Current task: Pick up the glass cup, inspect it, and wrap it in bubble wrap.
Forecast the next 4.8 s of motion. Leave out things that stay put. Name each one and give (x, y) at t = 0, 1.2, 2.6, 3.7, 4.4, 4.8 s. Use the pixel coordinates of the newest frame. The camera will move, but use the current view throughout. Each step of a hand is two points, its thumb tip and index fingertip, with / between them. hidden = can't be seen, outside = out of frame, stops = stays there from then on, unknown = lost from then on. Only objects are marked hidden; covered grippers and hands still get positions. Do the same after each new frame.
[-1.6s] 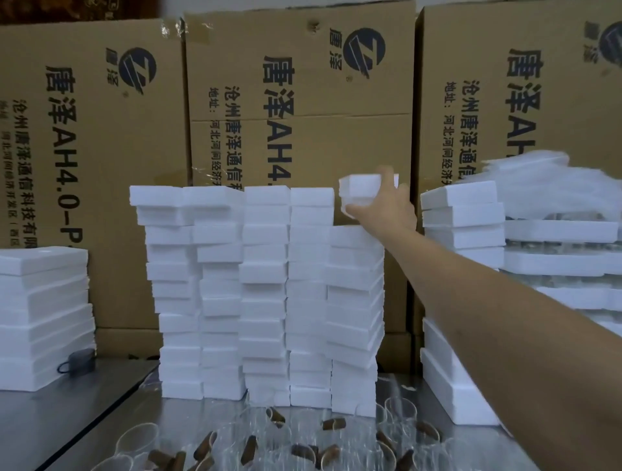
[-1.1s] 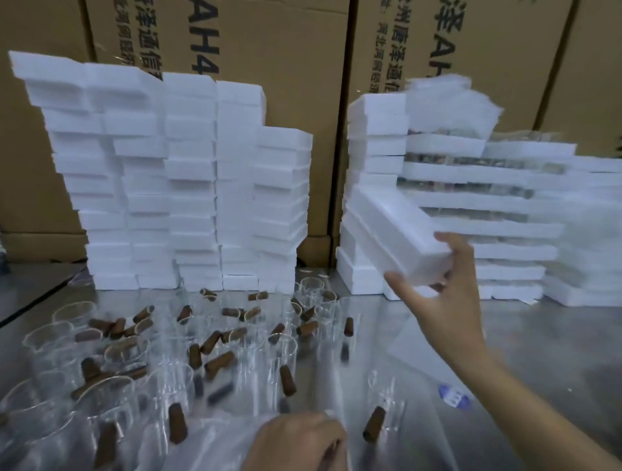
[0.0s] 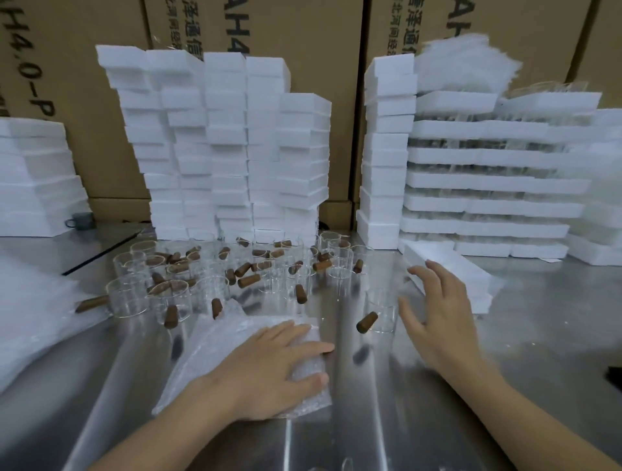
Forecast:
glass cup with wooden handle: (379, 314) (368, 314) (348, 229) (334, 239) stops
bubble wrap sheet: (238, 361) (206, 373) stops
left hand: (328, 374)/(336, 336) (368, 322)/(358, 333) (344, 273)/(365, 266) (344, 264)/(365, 268) (342, 265)/(370, 265) (339, 263)/(364, 263)
right hand: (401, 299)/(410, 271) (372, 293)/(382, 304) (353, 272)/(347, 281) (341, 278)/(350, 299) (337, 289)/(358, 295) (348, 278)/(343, 282)

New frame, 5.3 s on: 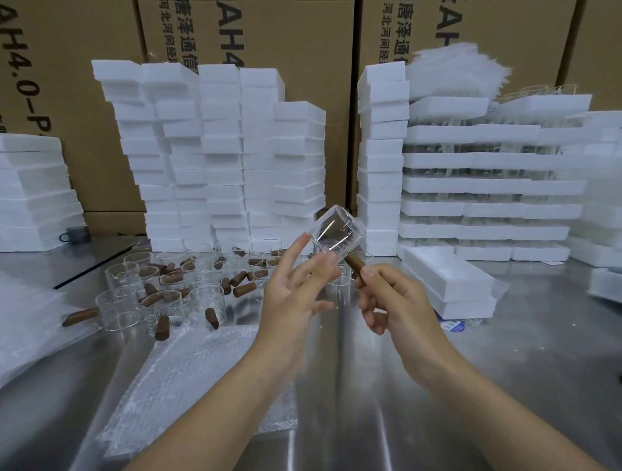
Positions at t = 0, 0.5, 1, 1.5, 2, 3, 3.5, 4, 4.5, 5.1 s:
glass cup with wooden handle: (337, 233) (327, 236) (341, 264) (355, 253) (340, 285) (381, 326) (381, 326) (351, 273) (329, 312) (335, 279)
bubble wrap sheet: (195, 386) (195, 386) (195, 386) (195, 386) (195, 386) (223, 380) (260, 343) (279, 351) (288, 339) (334, 272)
left hand: (332, 252)/(309, 229) (307, 237)/(322, 252) (316, 252)/(351, 290) (329, 250)/(351, 272) (351, 280)/(341, 277) (277, 344)/(254, 344) (279, 273)/(268, 289) (311, 288)/(302, 304) (313, 279)/(310, 294) (300, 255)/(295, 225)
right hand: (366, 269)/(356, 290) (373, 268)/(373, 238) (356, 287)/(367, 226) (353, 274)/(368, 273) (361, 276)/(366, 283) (364, 328)/(378, 298) (391, 335)/(413, 344) (373, 282)/(367, 304) (353, 319)/(354, 333) (352, 313)/(352, 321)

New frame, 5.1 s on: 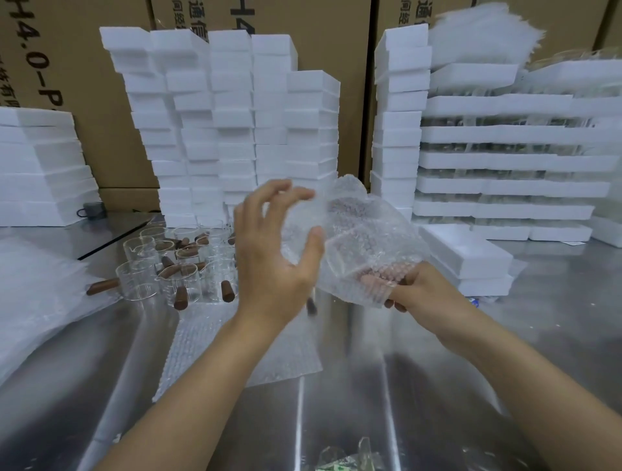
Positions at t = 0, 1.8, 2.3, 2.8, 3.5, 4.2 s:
glass cup with wooden handle: (350, 253) (365, 265) (367, 272) (337, 259) (338, 269) (355, 274)
bubble wrap sheet: (355, 241) (400, 285) (407, 289) (367, 251) (363, 254) (368, 266)
left hand: (317, 227)/(312, 196) (367, 264)/(359, 222) (373, 280)/(359, 242) (344, 240)/(341, 232) (346, 239)/(331, 230) (365, 275)/(364, 257)

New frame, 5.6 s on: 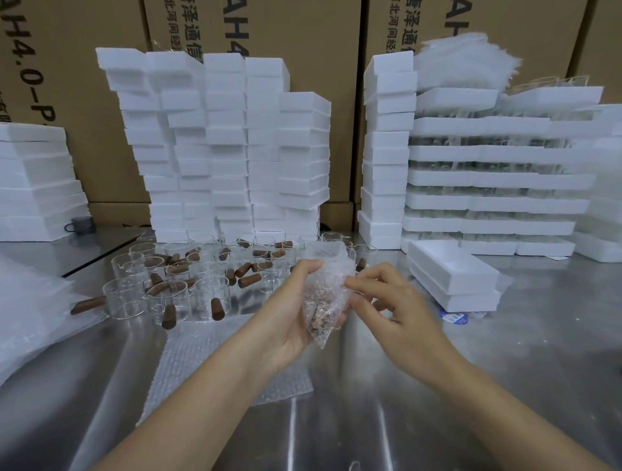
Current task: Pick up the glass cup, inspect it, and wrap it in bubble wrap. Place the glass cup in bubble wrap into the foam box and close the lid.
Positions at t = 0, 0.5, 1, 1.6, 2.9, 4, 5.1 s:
white foam box base: (454, 265) (454, 265) (454, 265) (454, 265) (360, 324) (352, 342) (352, 342)
glass cup with wooden handle: (328, 292) (340, 293) (339, 289) (342, 286) (285, 254) (337, 311) (339, 318)
bubble wrap sheet: (328, 292) (340, 293) (339, 286) (342, 286) (285, 254) (337, 311) (337, 317)
left hand: (324, 261)/(344, 278) (344, 263)/(353, 276) (340, 258)/(349, 273) (349, 271)/(355, 284) (296, 233)/(294, 231) (358, 331)/(333, 297) (304, 298)/(301, 310)
right hand: (351, 295)/(337, 283) (363, 295)/(350, 291) (351, 309)/(336, 292) (357, 289)/(344, 277) (379, 306)/(410, 329) (365, 330)/(378, 330) (375, 292)/(382, 315)

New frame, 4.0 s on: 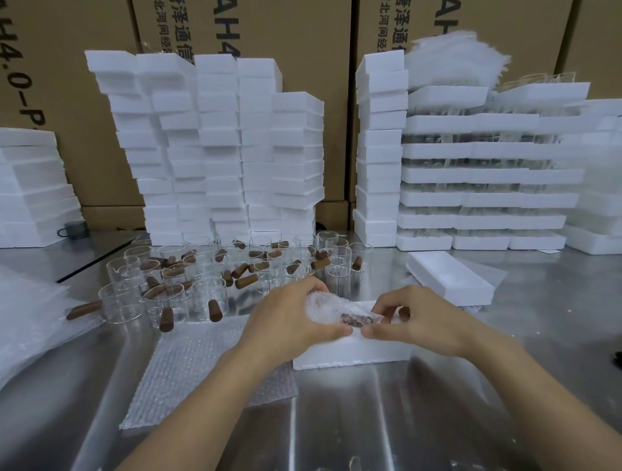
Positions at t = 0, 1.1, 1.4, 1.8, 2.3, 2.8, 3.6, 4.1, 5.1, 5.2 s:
white foam box lid: (450, 277) (450, 277) (450, 277) (440, 275) (364, 222) (347, 242) (344, 292) (343, 302) (340, 311) (341, 309)
left hand: (356, 329)/(330, 296) (301, 297)/(299, 309) (322, 286)/(314, 289) (347, 335)/(324, 283) (319, 270)/(305, 249) (291, 253)/(290, 240) (300, 262)/(297, 256) (302, 271)/(298, 265) (306, 277)/(298, 274) (306, 280)/(299, 275)
right hand: (362, 327)/(375, 327) (371, 290)/(378, 312) (399, 276)/(403, 277) (441, 302)/(453, 268) (397, 267)/(403, 219) (418, 242)/(403, 228) (392, 260)/(387, 272) (388, 272)/(385, 281) (381, 279)/(377, 293) (379, 278)/(378, 294)

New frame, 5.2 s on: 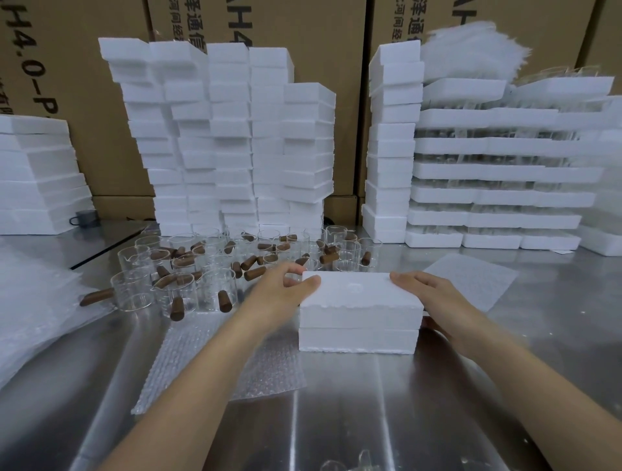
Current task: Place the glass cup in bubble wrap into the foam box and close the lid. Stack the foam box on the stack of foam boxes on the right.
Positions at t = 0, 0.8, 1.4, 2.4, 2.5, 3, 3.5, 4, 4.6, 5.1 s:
white foam box base: (359, 338) (363, 333) (352, 298) (349, 297) (356, 274) (355, 190) hidden hidden hidden hidden
white foam box lid: (361, 300) (367, 294) (349, 264) (349, 266) (360, 249) (363, 183) hidden hidden hidden hidden
left hand: (316, 272)/(308, 268) (330, 272)/(315, 283) (303, 254)/(302, 255) (296, 247)/(301, 257) (286, 243)/(302, 257) (357, 313)/(355, 304) unknown
right hand: (390, 273)/(388, 288) (398, 277)/(387, 291) (401, 259)/(393, 231) (398, 299)/(397, 244) (407, 280)/(409, 233) (354, 194)/(389, 178) unknown

